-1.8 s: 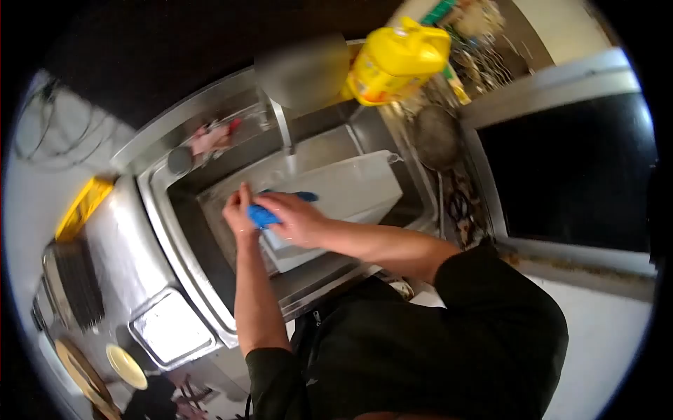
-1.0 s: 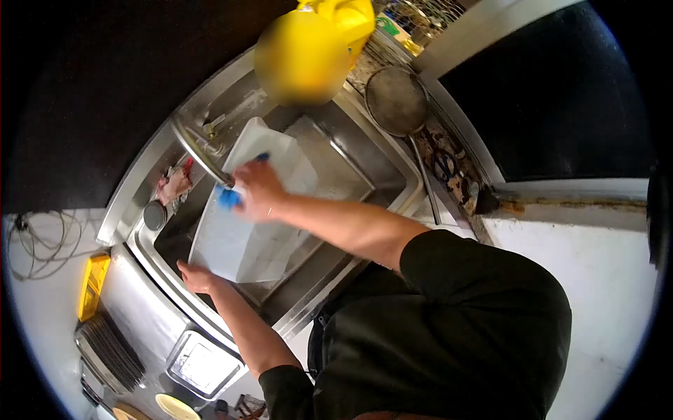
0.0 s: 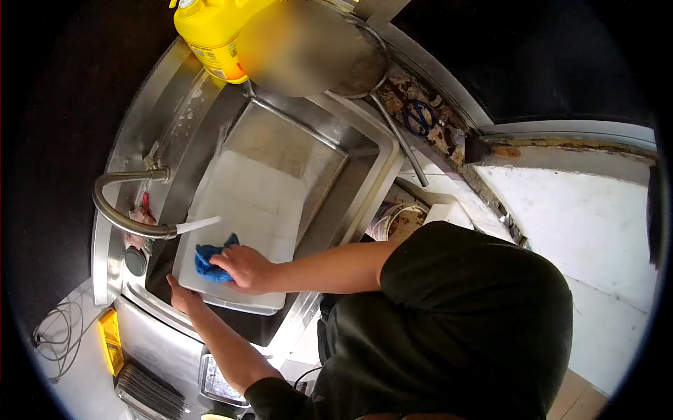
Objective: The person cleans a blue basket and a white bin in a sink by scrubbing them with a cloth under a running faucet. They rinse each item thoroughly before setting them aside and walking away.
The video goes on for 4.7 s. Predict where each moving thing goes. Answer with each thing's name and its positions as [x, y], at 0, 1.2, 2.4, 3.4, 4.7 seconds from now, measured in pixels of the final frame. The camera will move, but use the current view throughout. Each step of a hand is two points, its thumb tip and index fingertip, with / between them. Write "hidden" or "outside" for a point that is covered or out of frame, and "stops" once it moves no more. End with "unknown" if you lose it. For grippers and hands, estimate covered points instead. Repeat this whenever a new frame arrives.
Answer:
white plastic bin: [244, 226] [236, 220] [235, 187] [248, 182] [229, 207]
blue cloth: [212, 262] [276, 133] [242, 190] hidden [187, 211]
left hand: [167, 274]/[180, 275] [152, 265]/[165, 264] [216, 207]/[227, 200] [220, 249]/[230, 247] [222, 273]/[227, 279]
right hand: [227, 278]/[214, 262] [270, 144]/[275, 144] [239, 191]/[242, 186] [200, 212]/[200, 205] [194, 213]/[193, 203]

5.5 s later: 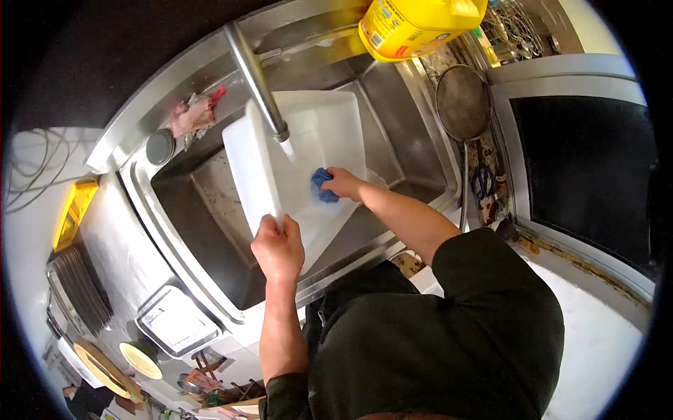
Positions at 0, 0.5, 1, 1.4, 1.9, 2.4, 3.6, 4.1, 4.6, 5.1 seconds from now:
white plastic bin: [294, 168] [228, 231] [196, 276] [187, 267] [193, 240] [197, 269] [259, 270] [250, 281] [223, 364] [214, 398]
blue cloth: [324, 185] [347, 169] [356, 167] [323, 108] [284, 85] [296, 163] [165, 314] [235, 337] [220, 181] [210, 225]
metal faucet handle: [268, 55] [268, 55] [268, 55] [268, 55] [253, 56] [239, 65] hidden hidden hidden hidden
left hand: [287, 217]/[280, 234] [225, 303]/[224, 320] [215, 356]/[217, 371] [203, 354]/[209, 373] [201, 338]/[206, 355] [211, 343]/[216, 360] [216, 347]/[223, 349] [223, 353]/[225, 366] [231, 400]/[242, 415] outside
right hand: [322, 184]/[320, 179] [345, 163]/[349, 158] [356, 161]/[362, 150] [319, 97]/[320, 77] [249, 58]/[249, 53] [298, 140]/[289, 144] [159, 294]/[143, 287] [213, 339]/[202, 324] [234, 180]/[208, 160] [257, 233]/[216, 234]

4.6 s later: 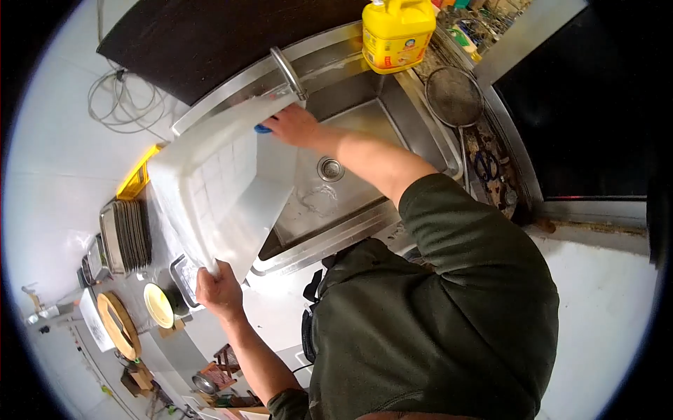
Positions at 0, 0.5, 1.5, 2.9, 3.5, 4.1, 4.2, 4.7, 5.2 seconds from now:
white plastic bin: [226, 184] [214, 179] [233, 171] [182, 268] [196, 266] [217, 199] [216, 205] [217, 239] [220, 293]
blue cloth: [263, 128] [252, 170] [251, 189] hidden hidden hidden hidden [327, 181] [298, 181]
left hand: [215, 263]/[216, 282] [207, 265]/[209, 281] [237, 248]/[237, 263] [241, 238]/[237, 245] [256, 236]/[251, 239] [252, 240]/[251, 251] [247, 245]/[246, 256] [243, 280]/[242, 295] [257, 291]/[254, 297]
right hand: [272, 130]/[258, 113] [285, 183]/[255, 176] [246, 164]/[244, 176] unknown

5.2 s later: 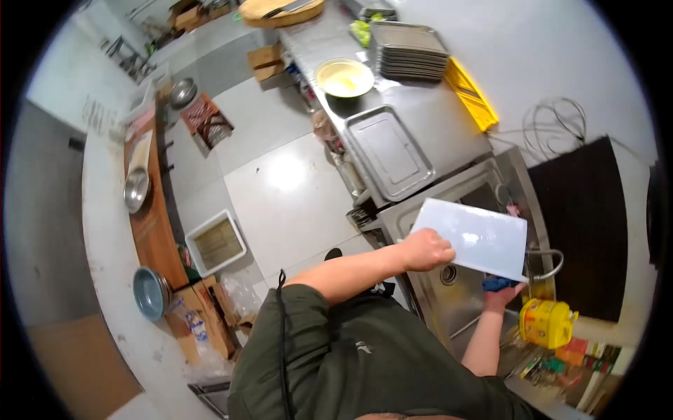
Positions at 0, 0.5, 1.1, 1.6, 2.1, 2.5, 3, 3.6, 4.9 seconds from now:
white plastic bin: [473, 238] [480, 230] [479, 208] [265, 151] [203, 283] [230, 352] [231, 396] [230, 403] [230, 403]
blue cloth: [497, 282] [500, 283] [537, 259] [409, 172] [262, 157] [223, 181] [162, 250] [163, 292] [280, 158]
left hand: [440, 256]/[438, 254] [436, 256]/[433, 252] [418, 251]/[406, 255] [207, 270]/[205, 263] [208, 349]/[209, 348] [236, 381]/[239, 381] outside/[246, 416] [330, 377]/[333, 370] outside
right hand: [521, 277]/[511, 261] [514, 265]/[504, 267] [556, 237]/[541, 232] [404, 138]/[395, 147] [243, 144]/[250, 148] [203, 183]/[214, 175] [150, 256]/[157, 245] [159, 300]/[163, 293] [264, 153]/[275, 154]

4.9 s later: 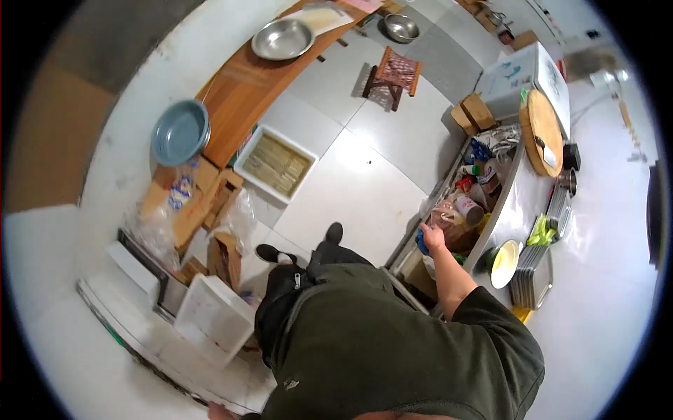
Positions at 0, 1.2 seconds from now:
blue cloth: [422, 241] [401, 306]
left hand: [207, 397]/[213, 397] [189, 221]/[189, 223]
right hand: [421, 224]/[422, 230] [412, 295]/[410, 298]

